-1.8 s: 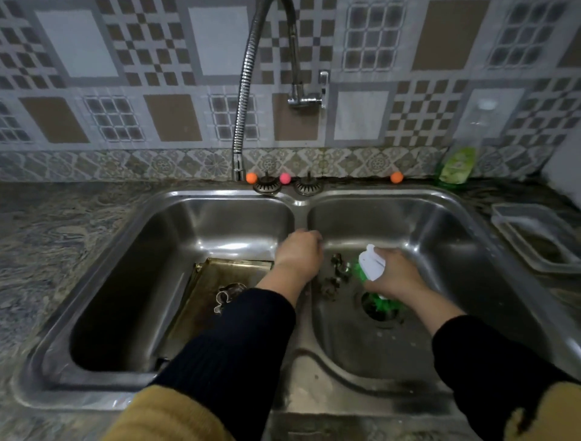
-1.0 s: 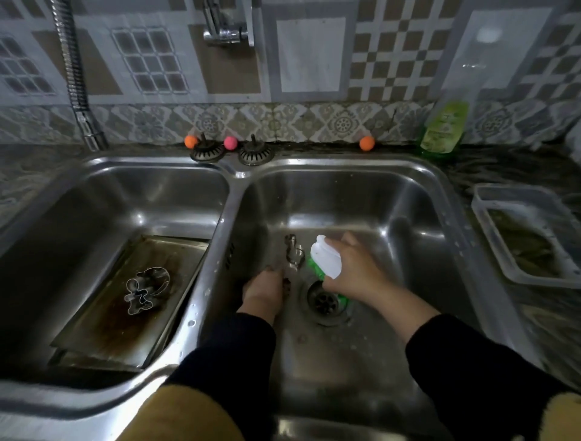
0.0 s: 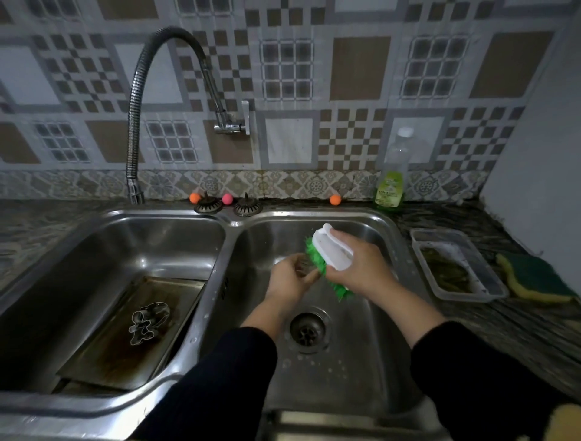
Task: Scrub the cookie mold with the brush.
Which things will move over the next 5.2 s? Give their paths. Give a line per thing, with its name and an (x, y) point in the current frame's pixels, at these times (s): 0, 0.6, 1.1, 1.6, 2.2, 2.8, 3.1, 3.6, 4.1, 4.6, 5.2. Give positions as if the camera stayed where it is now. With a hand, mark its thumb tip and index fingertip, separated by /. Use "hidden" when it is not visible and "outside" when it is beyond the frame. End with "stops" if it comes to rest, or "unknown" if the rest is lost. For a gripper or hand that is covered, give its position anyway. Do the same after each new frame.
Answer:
white scrub brush with green bristles: (330, 255) (333, 266) (328, 256) (306, 263) (255, 244) (225, 264) (232, 270) (258, 261) (307, 268) (319, 270) (339, 253)
small fluted metal cookie mold: (303, 266) (301, 261) (299, 268) (289, 277) (229, 263) (158, 290) (172, 302) (166, 300) stops
elongated metal cookie mold: (279, 288) (279, 288) (279, 288) (279, 288) (279, 288) (279, 288) (279, 288) (279, 288) (281, 286) (283, 289) (319, 277)
left hand: (320, 270)/(312, 258) (316, 268)/(300, 251) (312, 277)/(308, 258) (302, 285)/(303, 276) (237, 272)/(233, 262) (169, 296)/(162, 282) (177, 301)/(172, 292) (222, 248)/(223, 247) (283, 288)/(273, 271) (288, 294)/(283, 288) (326, 277)/(330, 278)
right hand: (325, 269)/(329, 227) (329, 269)/(338, 235) (322, 275)/(325, 232) (311, 285)/(301, 244) (265, 263)/(269, 221) (238, 283)/(246, 247) (243, 289)/(252, 254) (264, 278)/(272, 243) (305, 282)/(313, 252) (315, 285)/(321, 254) (333, 267)/(341, 229)

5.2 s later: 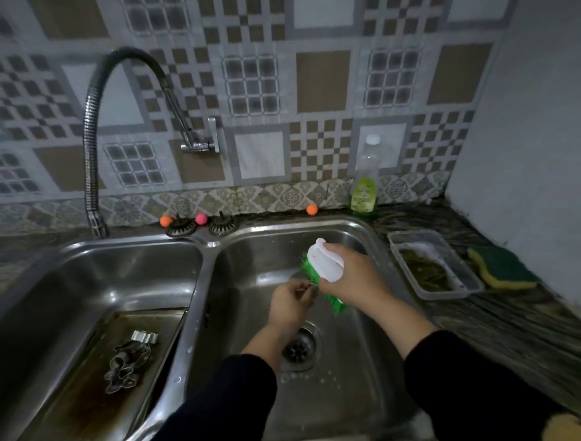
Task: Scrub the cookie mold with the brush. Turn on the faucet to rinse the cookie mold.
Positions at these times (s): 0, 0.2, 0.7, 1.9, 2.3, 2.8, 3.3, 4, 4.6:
white scrub brush with green bristles: (324, 267) (333, 258) (315, 274) (231, 277) (269, 309) (450, 351) (514, 394) (518, 415) hidden
elongated metal cookie mold: (305, 291) (312, 284) (278, 278) (230, 275) (263, 277) (362, 315) (371, 329) hidden hidden
left hand: (312, 291)/(316, 291) (315, 290)/(319, 290) (296, 280)/(276, 263) (241, 285)/(231, 260) (260, 266)/(270, 275) (375, 311)/(365, 301) (401, 343)/(373, 318) (133, 405)/(134, 388) (102, 389)/(103, 369)
right hand: (319, 281)/(323, 241) (325, 269)/(333, 232) (309, 277)/(310, 240) (241, 291)/(250, 244) (277, 296)/(299, 256) (433, 356)/(448, 298) (469, 369)/(483, 318) (176, 393)/(183, 363) (148, 375)/(151, 360)

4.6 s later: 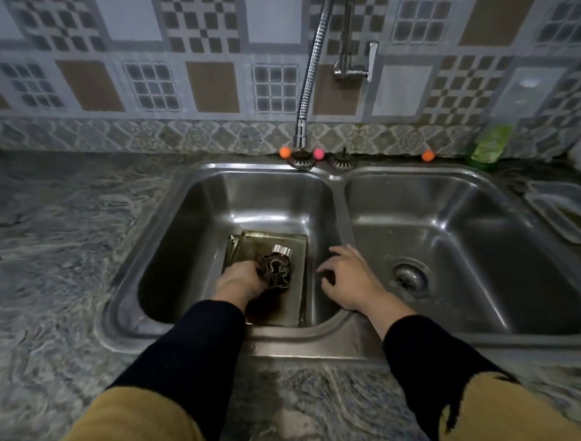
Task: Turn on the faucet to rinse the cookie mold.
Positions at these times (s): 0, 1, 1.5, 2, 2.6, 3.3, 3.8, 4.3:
small fluted metal cookie mold: (281, 251) (281, 251) (281, 251) (281, 251) (281, 250) (294, 236) (293, 234) (296, 230)
chrome faucet lever: (371, 61) (371, 61) (373, 60) (369, 75) stops
flexible chrome faucet spout: (310, 68) (319, 46) (318, 40) (317, 42) (309, 78) stops
left hand: (270, 285)/(261, 271) (307, 93)/(307, 54) (304, 98)/(305, 57) (308, 91)/(310, 47) (273, 257)/(269, 246) (288, 228)/(291, 224) (286, 239)/(286, 224) (290, 218)/(295, 212)
right hand: (321, 275)/(314, 266) (352, 130)/(348, 123) (375, 49)/(373, 42) (368, 88)/(367, 80) (289, 241)/(283, 237) (295, 236)/(287, 234) (288, 219)/(287, 224) (297, 222)/(291, 214)

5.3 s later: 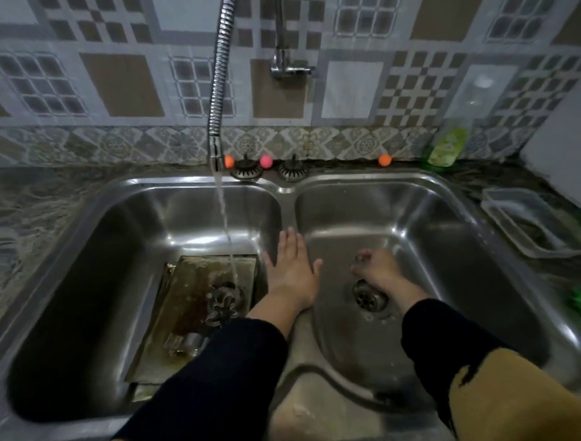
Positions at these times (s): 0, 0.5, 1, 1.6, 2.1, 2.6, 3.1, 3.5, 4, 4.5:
small fluted metal cookie mold: (360, 262) (387, 251) (390, 254) stops
gingerbread-man metal cookie mold: (221, 307) (221, 307) (221, 307) (226, 296) (238, 271) (226, 259) (232, 265) (267, 229) (401, 269) (402, 270)
left hand: (317, 257)/(296, 231) (320, 258)/(298, 224) (321, 262)/(300, 226) (226, 311)/(220, 282) (234, 259)/(239, 251) (234, 256)/(246, 259) (223, 244)/(244, 247) (256, 230)/(266, 222) (320, 274)/(319, 254) (316, 274)/(319, 250)
right hand: (352, 268)/(356, 261) (385, 253)/(386, 252) (356, 257)/(346, 244) (227, 298)/(223, 292) (233, 250)/(232, 259) (236, 256)/(227, 249) (234, 268)/(229, 260) (264, 242)/(263, 221) (404, 273)/(397, 265) (402, 276)/(395, 268)

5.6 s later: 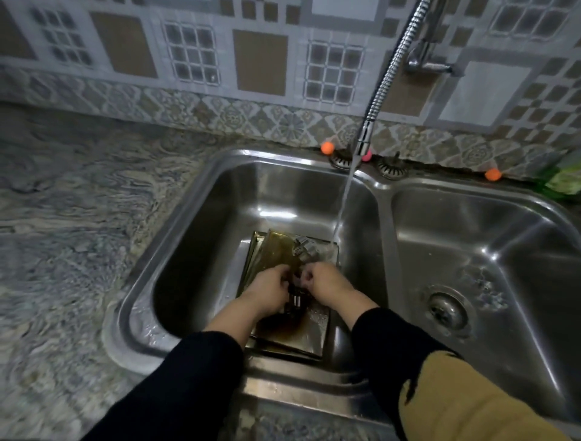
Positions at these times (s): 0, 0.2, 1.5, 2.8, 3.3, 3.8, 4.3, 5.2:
curved metal cookie mold: (296, 284) (313, 256) (392, 228) hidden (492, 287) stops
round metal cookie mold: (304, 251) (304, 251) (304, 251) (304, 251) (304, 251) (311, 247) (331, 261) (342, 242)
left hand: (286, 280)/(289, 262) (309, 251)/(305, 243) (372, 247)/(373, 221) (418, 270)/(398, 232) (317, 290)/(312, 270) (293, 290)/(284, 279) (326, 242)/(327, 246) (321, 231)/(330, 221)
right hand: (303, 280)/(302, 285) (317, 255)/(313, 252) (379, 237)/(390, 209) (465, 284)/(463, 270) (338, 267)/(330, 253) (308, 253)/(309, 263) (338, 254)/(326, 253) (328, 255)/(337, 224)

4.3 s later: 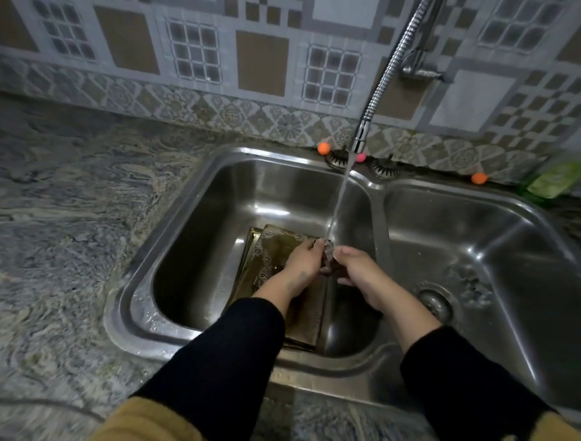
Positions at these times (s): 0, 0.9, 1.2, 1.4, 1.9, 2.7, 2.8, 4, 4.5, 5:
elongated metal cookie mold: (272, 285) (272, 285) (272, 285) (272, 285) (272, 285) (272, 285) (272, 285) (325, 250) (319, 240) (321, 239)
round metal cookie mold: (327, 255) (339, 236) (397, 233) (449, 271) (487, 303) (498, 313) stops
left hand: (323, 236)/(324, 241) (319, 225)/(327, 216) (367, 235)/(377, 223) (411, 255)/(394, 228) (416, 264)/(394, 227) (375, 262)/(370, 241) (336, 268)/(335, 247) (311, 237)/(319, 243) (303, 227)/(313, 222) (294, 233)/(304, 228)
right hand: (334, 249)/(322, 248) (324, 249)/(333, 219) (381, 246)/(391, 215) (429, 276)/(443, 260) (471, 303)/(490, 303) (390, 247)/(385, 236) (355, 253)/(347, 243) (331, 250)/(330, 246) (324, 241)/(322, 244) (326, 246)/(322, 225)

